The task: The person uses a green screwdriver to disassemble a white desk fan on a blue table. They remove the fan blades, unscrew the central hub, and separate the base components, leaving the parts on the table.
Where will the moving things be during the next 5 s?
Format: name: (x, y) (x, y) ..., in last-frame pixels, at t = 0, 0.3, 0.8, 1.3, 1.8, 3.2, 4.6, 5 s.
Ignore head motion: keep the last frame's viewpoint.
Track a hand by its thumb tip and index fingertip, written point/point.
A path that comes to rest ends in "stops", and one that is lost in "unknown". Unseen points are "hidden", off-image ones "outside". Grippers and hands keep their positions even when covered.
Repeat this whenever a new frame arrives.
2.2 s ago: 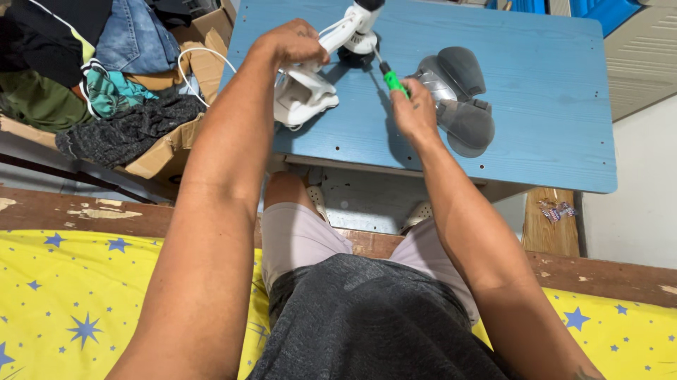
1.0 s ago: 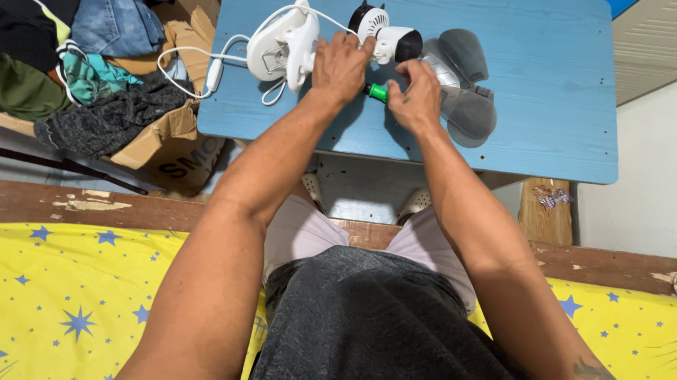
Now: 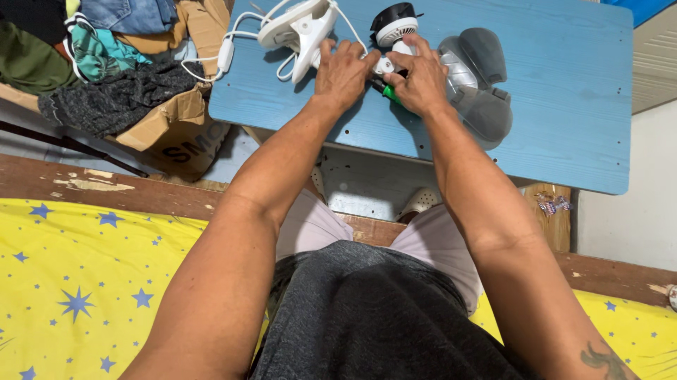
white clip-on desk fan: (343, 51) (342, 48) (345, 39) (346, 46) (337, 45) (328, 37) (333, 39) (336, 34)
green screwdriver: (388, 92) (388, 92) (388, 92) (388, 92) (396, 85) (389, 32) (395, 46) (390, 51)
left hand: (365, 71)/(375, 57) (356, 69)/(372, 45) (376, 21)/(377, 4) (375, 14)/(374, 23) (357, 27)/(355, 6) (348, 14)/outside (356, 24)/(353, 3) (356, 24)/outside
right hand: (385, 80)/(387, 57) (382, 80)/(393, 43) (410, 50)/(441, 24) (397, 34)/(410, 10) (400, 97)/(408, 86) (397, 38)/(398, 42) (402, 60)/(416, 44) (395, 69)/(400, 58)

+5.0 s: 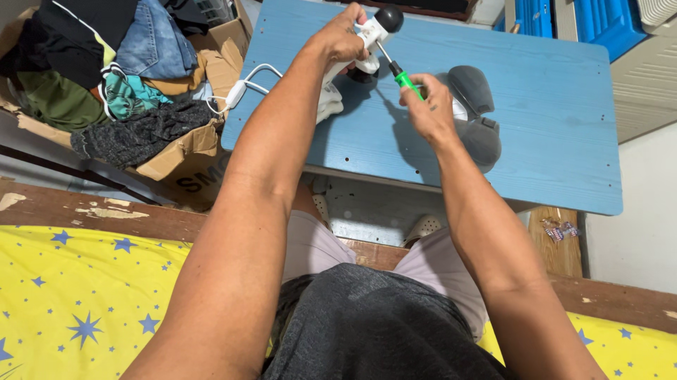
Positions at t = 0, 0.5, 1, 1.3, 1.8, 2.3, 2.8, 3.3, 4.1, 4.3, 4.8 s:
white clip-on desk fan: (349, 61) (347, 63) (346, 64) (345, 59) (346, 60) (315, 56) (326, 62) (343, 74) (348, 63) (338, 60) (336, 65)
green screwdriver: (401, 77) (401, 83) (404, 82) (401, 79) (392, 90) (413, 87) (411, 76) (409, 92) (409, 79) (405, 77) (400, 75)
left hand: (368, 52)/(364, 26) (363, 56)/(363, 32) (364, 60)/(364, 35) (362, 54)/(362, 32) (362, 57)/(362, 36) (359, 68)/(359, 32) (368, 79)/(373, 37) (360, 101)/(376, 65) (337, 90)/(343, 72) (344, 69)/(352, 57) (335, 49)/(338, 42)
right hand: (404, 93)/(409, 82) (405, 93)/(407, 83) (404, 94)/(410, 87) (403, 96)/(408, 76) (402, 93)/(404, 93) (421, 95)/(424, 89) (419, 82)/(420, 72) (415, 98)/(416, 91) (412, 91)/(417, 81) (411, 89)/(413, 85) (401, 89)/(402, 84)

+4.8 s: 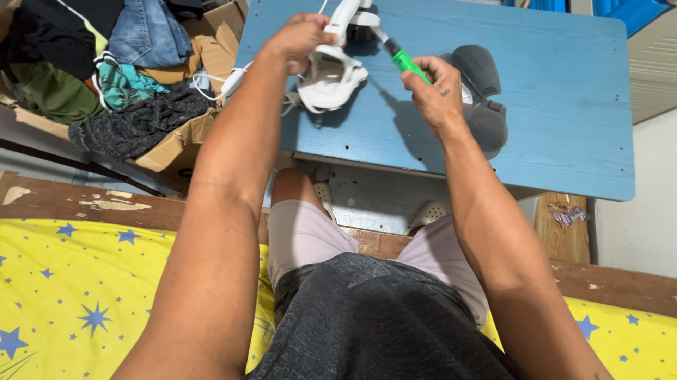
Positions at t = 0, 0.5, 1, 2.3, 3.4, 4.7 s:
white clip-on desk fan: (336, 53) (356, 43) (376, 53) (371, 34) (376, 33) (374, 40)
green screwdriver: (402, 60) (418, 42) (439, 51) (408, 51) stops
left hand: (335, 36)/(339, 29) (368, 44)/(373, 9) (379, 54)/(384, 30) (377, 19)/(380, 9) (377, 22)/(374, 8) (375, 30)/(369, 17)
right hand: (403, 75)/(405, 70) (407, 58)/(416, 58) (428, 65)/(437, 62) (414, 60)/(415, 58) (417, 58)/(413, 63) (414, 74)/(417, 59)

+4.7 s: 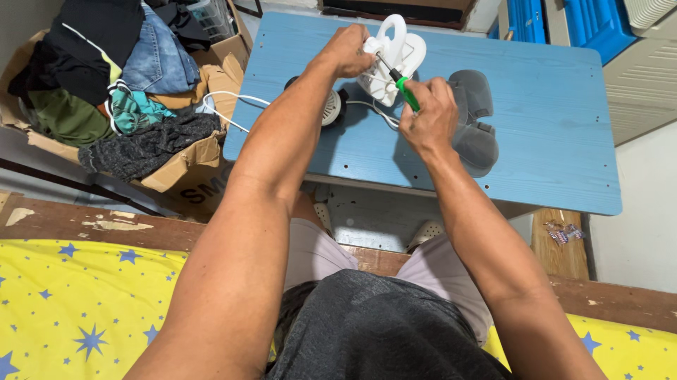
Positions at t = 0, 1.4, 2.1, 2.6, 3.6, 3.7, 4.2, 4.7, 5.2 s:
left hand: (371, 59)/(365, 47) (382, 59)/(379, 51) (378, 56)/(374, 44) (379, 57)/(375, 46) (380, 57)/(376, 45) (381, 56)/(377, 45) (379, 55)/(375, 43) (377, 54)/(373, 42) (376, 50)/(370, 38)
right hand: (408, 100)/(410, 87) (422, 100)/(424, 80) (412, 98)/(420, 81) (416, 98)/(420, 84) (418, 100)/(421, 80) (416, 96)/(418, 88) (418, 95)/(418, 81) (416, 95)/(419, 76) (413, 92)/(415, 82)

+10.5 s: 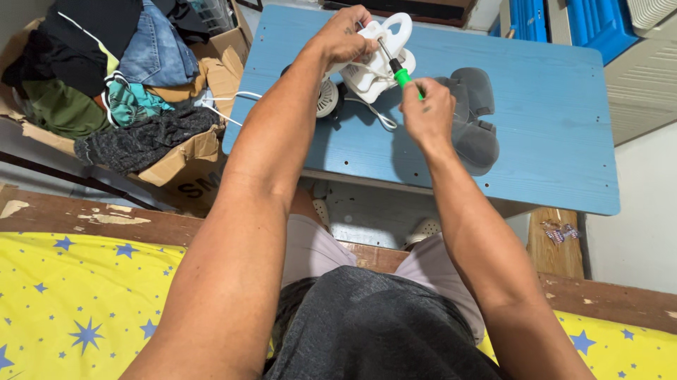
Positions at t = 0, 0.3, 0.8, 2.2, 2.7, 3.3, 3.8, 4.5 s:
white clip-on desk fan: (363, 62) (362, 62) (360, 60) (359, 59) (362, 57) (357, 69) (364, 76) (359, 76)
green screwdriver: (401, 76) (402, 78) (402, 82) (397, 83) (399, 84) (400, 123) (404, 127) (410, 132)
left hand: (377, 46)/(372, 32) (378, 46)/(372, 33) (375, 47)/(371, 30) (372, 51)/(369, 31) (373, 51)/(370, 31) (382, 75)/(382, 49) (386, 85)/(389, 63) (353, 85)/(359, 68)
right hand: (405, 86)/(409, 82) (406, 93)/(415, 75) (406, 98)/(412, 87) (413, 89)/(404, 94) (407, 88)/(403, 91) (397, 135)/(407, 124) (400, 94)/(412, 66) (399, 74)/(397, 61)

